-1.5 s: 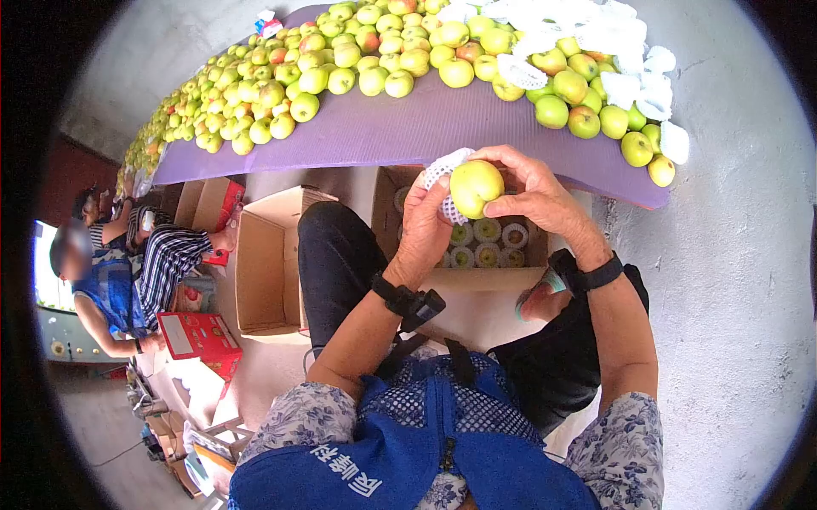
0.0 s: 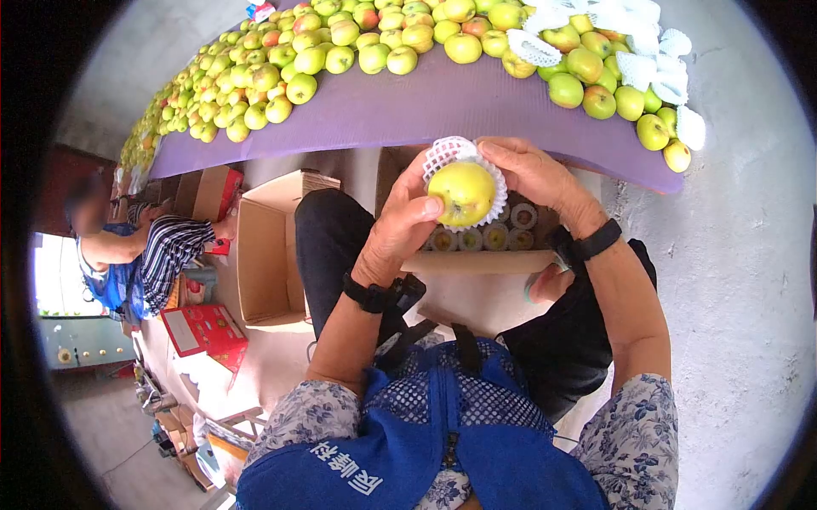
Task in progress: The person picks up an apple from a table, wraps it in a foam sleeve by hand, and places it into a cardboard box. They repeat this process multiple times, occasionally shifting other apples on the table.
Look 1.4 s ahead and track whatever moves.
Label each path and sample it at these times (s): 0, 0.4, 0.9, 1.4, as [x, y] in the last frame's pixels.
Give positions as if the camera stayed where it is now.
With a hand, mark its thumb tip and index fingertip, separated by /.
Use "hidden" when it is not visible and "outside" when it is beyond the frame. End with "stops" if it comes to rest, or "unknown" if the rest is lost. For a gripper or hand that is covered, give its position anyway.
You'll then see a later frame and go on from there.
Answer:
yellow-green apple: [462, 191] [457, 198] [458, 207] [466, 217]
white foam net sleeve: [456, 153] [451, 163] [455, 172] [466, 185]
left hand: [441, 199]/[459, 148] [450, 207]/[456, 156] [453, 218]/[461, 169] [463, 232]/[473, 183]
right hand: [481, 148]/[459, 156] [475, 162]/[458, 144] [479, 177]/[458, 160] [487, 191]/[475, 177]

